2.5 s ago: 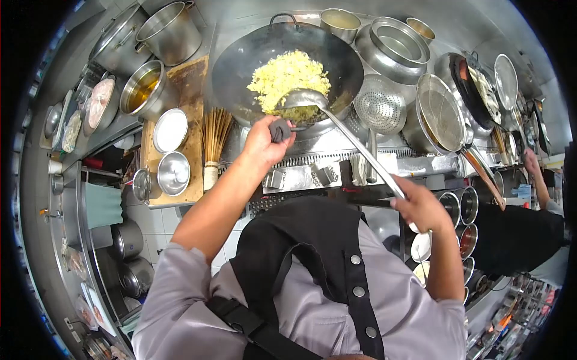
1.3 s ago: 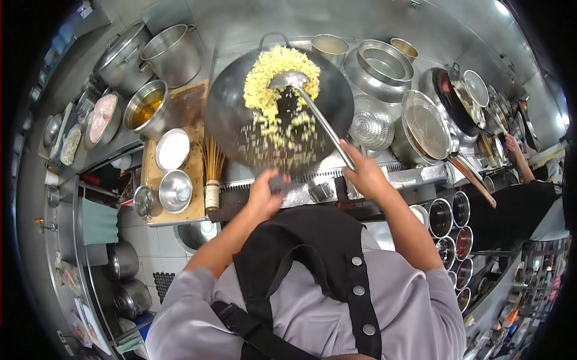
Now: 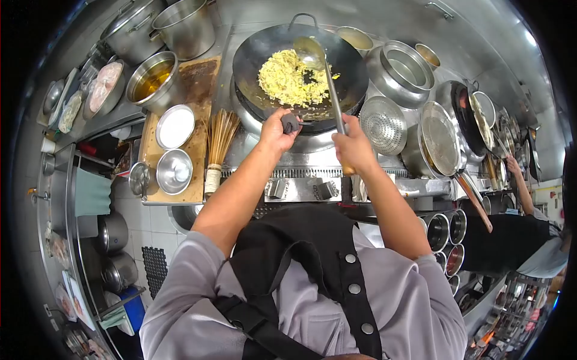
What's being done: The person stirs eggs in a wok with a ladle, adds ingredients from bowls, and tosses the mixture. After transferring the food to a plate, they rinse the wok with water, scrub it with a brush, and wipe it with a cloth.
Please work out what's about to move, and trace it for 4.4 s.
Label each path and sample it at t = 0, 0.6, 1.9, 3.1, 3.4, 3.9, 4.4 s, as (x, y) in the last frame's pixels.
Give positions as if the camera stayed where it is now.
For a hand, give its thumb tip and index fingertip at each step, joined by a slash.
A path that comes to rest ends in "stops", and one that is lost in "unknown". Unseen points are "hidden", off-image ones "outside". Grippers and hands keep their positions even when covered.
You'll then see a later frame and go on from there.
black wok: (300, 73) (302, 73) (304, 86) (301, 72) (303, 73) (304, 84) (299, 92)
long steel ladle with wooden grip: (331, 90) (316, 83) (345, 140) (346, 89) (316, 111) (344, 101) (341, 104)
dark grey cloth: (289, 122) (291, 120) (286, 139) (293, 125) (291, 125) (293, 154) (289, 171)
egg fried rice: (290, 79) (293, 79) (303, 88) (290, 76) (302, 79) (311, 89) (306, 82)
left hand: (288, 109)/(286, 111) (289, 105)/(292, 111) (286, 124)/(287, 126) (292, 111)/(291, 113) (292, 110)/(291, 112) (292, 139)/(290, 139) (288, 154)/(289, 154)
right hand: (333, 134)/(340, 119) (333, 122)/(332, 103) (388, 206)/(383, 178) (345, 124)/(352, 106) (352, 166)/(347, 136) (361, 162)/(365, 135) (362, 168)/(365, 141)

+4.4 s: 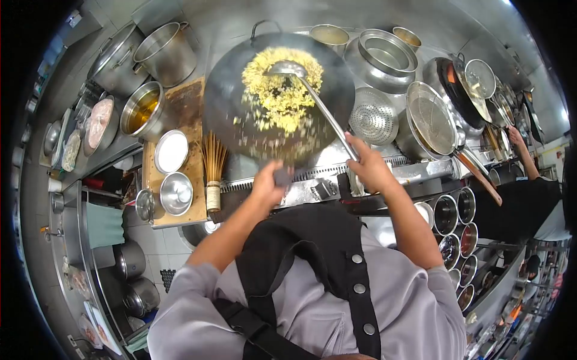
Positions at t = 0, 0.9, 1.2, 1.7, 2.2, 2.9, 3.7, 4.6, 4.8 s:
black wok: (279, 99) (279, 89) (279, 92) (275, 97) (281, 106) (290, 109) (302, 120) (378, 356) outside
long steel ladle with wooden grip: (319, 103) (317, 107) (324, 138) (351, 106) (303, 153) (307, 148) (315, 175) outside outside
dark grey cloth: (282, 177) (281, 157) (271, 150) (270, 153) (262, 175) (263, 184) (266, 194) (320, 336) (325, 354)
egg fried rice: (282, 88) (277, 92) (274, 98) (275, 103) (264, 115) (284, 118) (303, 134) outside outside
left hand: (278, 161)/(280, 160) (275, 144)/(277, 144) (269, 135)/(269, 137) (266, 138)/(268, 140) (263, 162)/(261, 156) (265, 168)/(262, 169) (271, 179)/(272, 181) (338, 334)/(328, 338) (342, 354)/(332, 357)
right hand: (351, 162)/(349, 135) (351, 167)/(347, 142) (373, 195)/(365, 166) (367, 167)/(368, 142) (334, 174)/(320, 171) (346, 214)/(348, 201) (306, 209)/(306, 204) outside outside

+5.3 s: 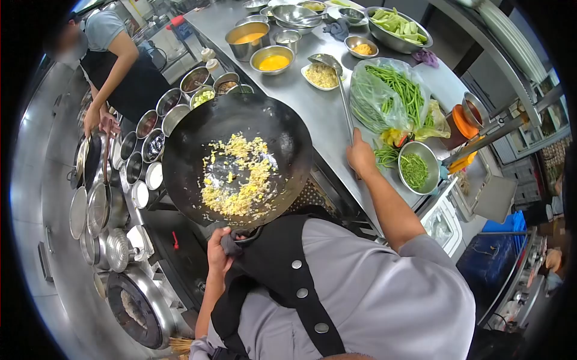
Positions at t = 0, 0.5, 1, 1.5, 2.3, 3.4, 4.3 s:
black wok: (238, 160) (238, 166) (242, 166) (250, 135) (260, 177) (231, 157) (200, 183)
long steel ladle with wooden grip: (343, 97) (344, 94) (330, 134) (310, 207) (320, 225) (334, 91) (347, 86)
dark grey cloth: (232, 244) (230, 249) (207, 252) (214, 205) (214, 259) (197, 252) (204, 266)
egg fried rice: (237, 177) (237, 183) (234, 189) (249, 157) (242, 177) (324, 44) (323, 73)
left hand: (223, 228)/(233, 231) (222, 233)/(230, 236) (202, 236)/(212, 241) (212, 193)/(221, 197) (213, 246)/(215, 245) (197, 242)/(205, 243) (189, 254)/(198, 257)
right hand: (350, 147)/(356, 133) (354, 142)/(360, 123) (320, 232)/(333, 202) (297, 278)/(309, 255) (305, 298)/(320, 275) (348, 113)/(339, 113) (350, 139)/(359, 119)

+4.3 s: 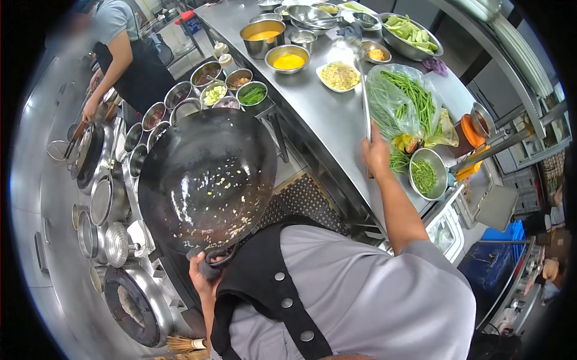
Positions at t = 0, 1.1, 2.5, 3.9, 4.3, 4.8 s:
black wok: (207, 180) (136, 300) (137, 304) stops
long steel ladle with wooden grip: (364, 90) (111, 265) (82, 252) (103, 292) (95, 272) (119, 241)
dark grey cloth: (212, 265) (153, 321) (163, 316) (184, 331) (171, 324) (142, 306)
left hand: (197, 253)/(206, 256) (146, 321)/(148, 319) (158, 320)/(160, 315) (178, 332)/(180, 328) (164, 332)/(165, 323) (136, 311)/(138, 306)
right hand: (364, 142)/(373, 123) (146, 263)/(145, 258) (93, 248)/(89, 245) (97, 274)/(99, 275) (119, 265)/(112, 264) (141, 233)/(137, 231)

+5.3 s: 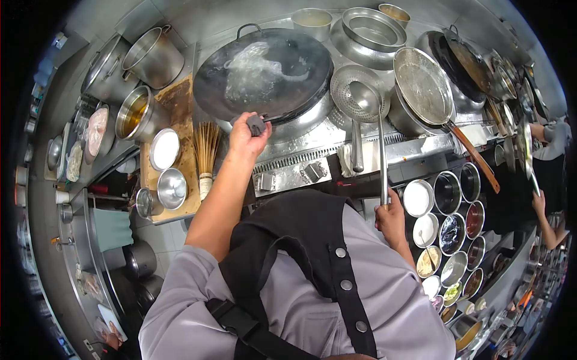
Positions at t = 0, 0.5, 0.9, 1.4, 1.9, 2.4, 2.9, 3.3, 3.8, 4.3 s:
black wok: (262, 76) (249, 78) (258, 61) (257, 74) stops
long steel ladle with wooden grip: (380, 139) (378, 112) (333, 72) (355, 95) (390, 31) (362, 31) (247, 108) (202, 117) (175, 139) (180, 134)
dark grey cloth: (256, 125) (230, 133) (226, 135) (241, 129) (244, 147) (235, 194) (231, 137) (194, 148) (164, 158) (162, 152)
left hand: (251, 113)/(252, 113) (228, 120)/(226, 120) (236, 133)/(213, 119) (244, 117)/(239, 115) (238, 134)/(242, 136) (228, 180)/(230, 180) (217, 126)/(240, 109) (176, 142)/(200, 129) (151, 146)/(171, 144) (149, 141)/(170, 139)
right hand: (377, 208)/(383, 189) (382, 199)/(389, 172) (355, 150)/(361, 126) (428, 145)/(414, 116) (391, 48)/(392, 50) (409, 38)/(401, 42) (274, 131)/(266, 141) (247, 203)/(250, 195) (210, 212)/(215, 194) (189, 198)/(190, 185)

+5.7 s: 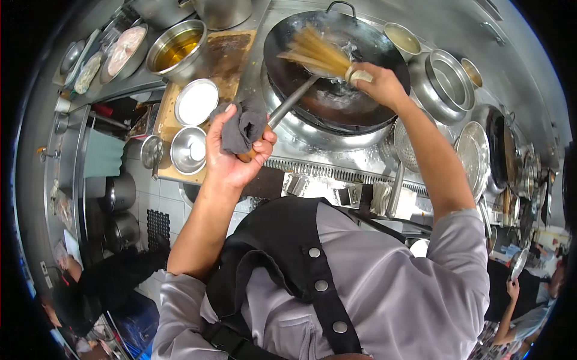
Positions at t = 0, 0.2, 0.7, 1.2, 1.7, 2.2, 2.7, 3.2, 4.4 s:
long steel ladle with wooden grip: (293, 97) (299, 93) (327, 90) (299, 90) (304, 100) (312, 113) (292, 96) (317, 112) (415, 222)
dark grey cloth: (242, 126) (247, 123) (278, 116) (298, 144) (282, 168) (276, 179) (275, 150) (290, 165) (382, 244)
bamboo wok brush: (326, 58) (329, 54) (352, 69) (368, 36) (373, 41) (358, 63) (366, 79) (395, 180) (416, 264)
left hand: (227, 105)/(260, 113) (229, 106)/(261, 107) (268, 97)/(290, 99) (301, 158)/(307, 122) (265, 178)/(289, 150) (266, 192)/(291, 160) (287, 158)/(283, 118) (296, 178)/(306, 141) (391, 248)/(392, 233)
right hand: (357, 82)/(355, 66) (356, 75)/(355, 62) (377, 93)/(377, 80) (409, 82)/(413, 59) (406, 73)/(410, 56) (387, 77)/(385, 68) (392, 104)/(394, 91) (397, 225)/(400, 212) (396, 314)/(415, 291)

